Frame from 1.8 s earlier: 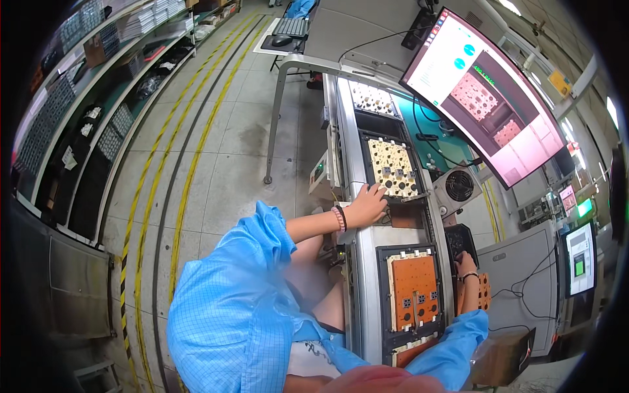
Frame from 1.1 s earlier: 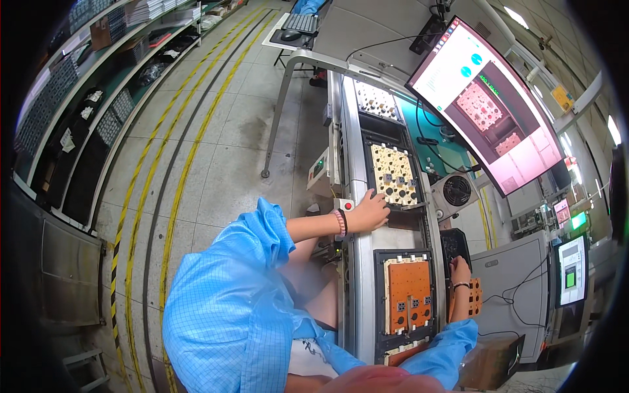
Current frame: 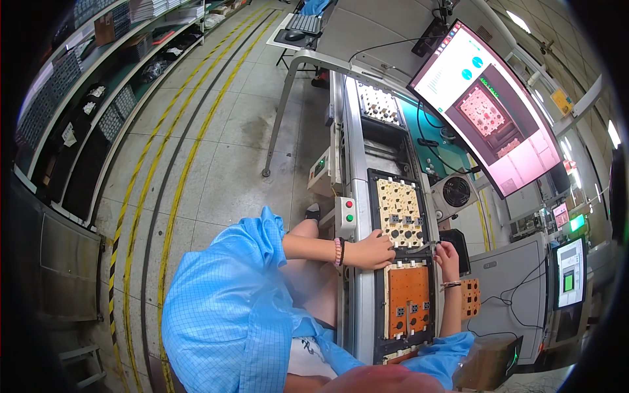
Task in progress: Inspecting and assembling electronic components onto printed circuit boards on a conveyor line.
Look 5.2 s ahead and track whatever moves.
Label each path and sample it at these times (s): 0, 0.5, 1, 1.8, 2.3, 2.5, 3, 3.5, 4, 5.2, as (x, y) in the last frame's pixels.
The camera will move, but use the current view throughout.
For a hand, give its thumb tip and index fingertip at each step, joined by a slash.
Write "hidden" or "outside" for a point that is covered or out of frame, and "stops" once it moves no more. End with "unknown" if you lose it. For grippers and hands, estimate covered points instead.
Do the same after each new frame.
left hand: (388, 265)/(386, 258) (399, 263)/(402, 251) (399, 257)/(403, 250) (396, 253)/(398, 249) (396, 253)/(399, 249) (397, 251)/(399, 247) (394, 250)/(397, 245) (386, 249)/(389, 246) (378, 246)/(384, 242) (374, 237)/(383, 235)
right hand: (438, 246)/(438, 244) (402, 260)/(401, 261) (402, 261)/(403, 261) (441, 251)/(437, 257) (440, 242)/(433, 245) (436, 243)/(433, 246) (445, 256)/(442, 261) (437, 254)/(430, 250) (419, 245)/(422, 244) (418, 243)/(416, 240)

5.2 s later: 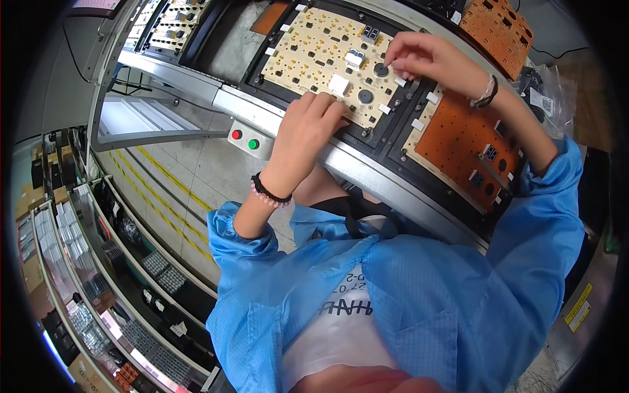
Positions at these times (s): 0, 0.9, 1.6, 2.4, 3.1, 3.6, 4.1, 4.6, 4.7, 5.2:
left hand: (341, 125)/(345, 111) (335, 111)/(336, 99) (339, 112)/(342, 102) (354, 113)/(360, 103) (353, 111)/(358, 101) (349, 91)/(350, 75) (363, 38)/(371, 32) (350, 65)/(357, 57) (350, 65)/(355, 57) (340, 94)/(352, 80)
right hand: (396, 64)/(388, 61) (383, 74)/(379, 69) (420, 80)/(421, 74) (431, 84)/(430, 79) (422, 82)/(423, 78) (426, 67)/(415, 53) (428, 73)/(412, 56) (415, 95)/(397, 78) (415, 94)/(396, 78) (400, 120)/(390, 107)

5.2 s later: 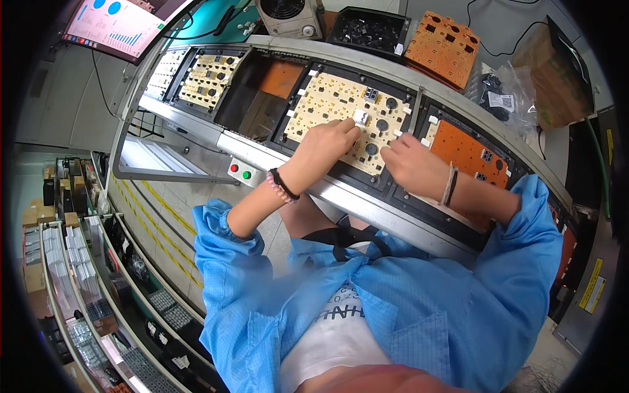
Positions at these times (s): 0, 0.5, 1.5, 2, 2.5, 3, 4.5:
orange perforated cover plate: (442, 49) (440, 42) (428, 63) (382, 81) (343, 110) (337, 117) (349, 115)
left hand: (349, 148)/(358, 136) (324, 96)/(319, 74) (322, 128)/(310, 99) (317, 122)/(300, 96) (318, 133)/(309, 112) (312, 140)/(304, 115) (311, 152)/(300, 125)
right hand: (399, 167)/(390, 157) (470, 66)/(449, 44) (478, 41)/(467, 31) (400, 44)/(402, 41) (372, 72)/(373, 67) (381, 90)/(366, 75) (393, 139)/(394, 101)

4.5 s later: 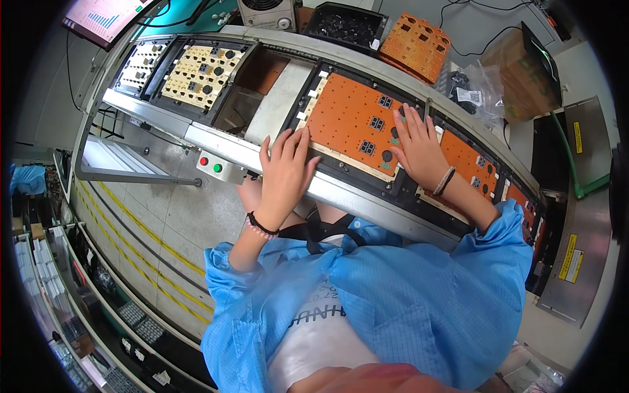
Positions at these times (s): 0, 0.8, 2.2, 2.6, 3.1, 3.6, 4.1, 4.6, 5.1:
metal pivoting clamp bar: (426, 123) (424, 113) (397, 148) stops
left hand: (315, 159)/(306, 130) (335, 150)/(335, 125) (311, 112)/(310, 107) (306, 115)/(307, 111) (302, 120)/(304, 117) (297, 129)/(299, 121) (295, 127)/(297, 121) (293, 133)/(295, 128) (276, 239)/(281, 236)
right hand: (394, 148)/(398, 112) (427, 95)/(427, 89) (385, 232)/(377, 229) (386, 211)/(380, 208) (389, 216)/(382, 212) (381, 245)/(375, 235) (381, 245)/(377, 240) (381, 245)/(375, 238) (383, 254)/(371, 245)

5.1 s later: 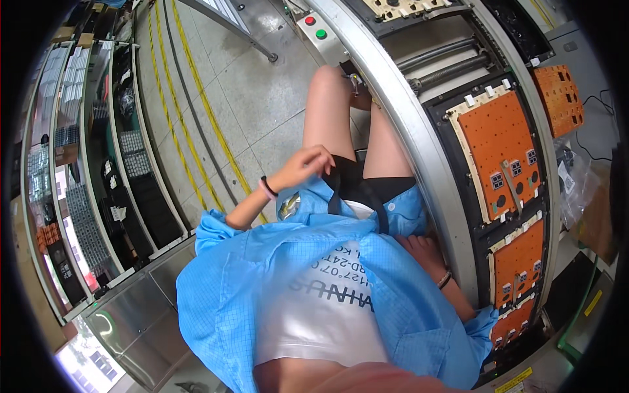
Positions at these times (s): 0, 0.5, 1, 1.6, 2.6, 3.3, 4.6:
left hand: (327, 163)/(332, 164) (311, 105)/(340, 121) (275, 95)/(302, 83) (286, 63)/(300, 47) (309, 55)/(325, 43) (307, 53)/(323, 41) (307, 47)/(327, 35)
right hand: (403, 254)/(399, 236) (402, 257)/(398, 238) (403, 253)/(399, 236) (412, 242)/(402, 230) (523, 38)/(523, 33) (521, 31)/(519, 25) (519, 29)/(518, 23)

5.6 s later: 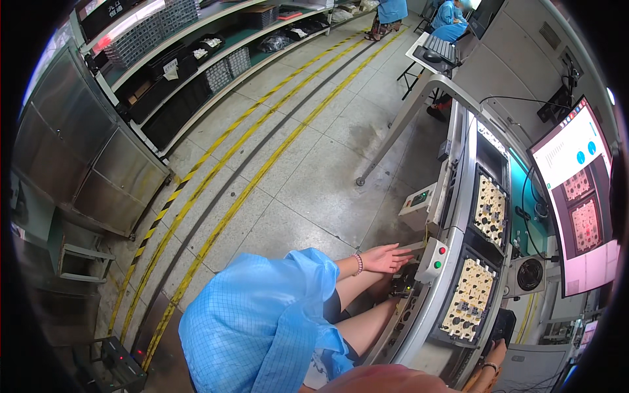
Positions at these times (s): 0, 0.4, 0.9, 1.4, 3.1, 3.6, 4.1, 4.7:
left hand: (399, 243)/(413, 251) (399, 244)/(413, 251) (427, 288)/(422, 293) unknown
right hand: (495, 346)/(497, 345) (491, 345)/(493, 342) (489, 344)/(491, 343) (490, 343)/(492, 342) (491, 343)/(493, 341) (493, 338)/(494, 337) (493, 339)/(495, 337) (487, 294)/(488, 292)

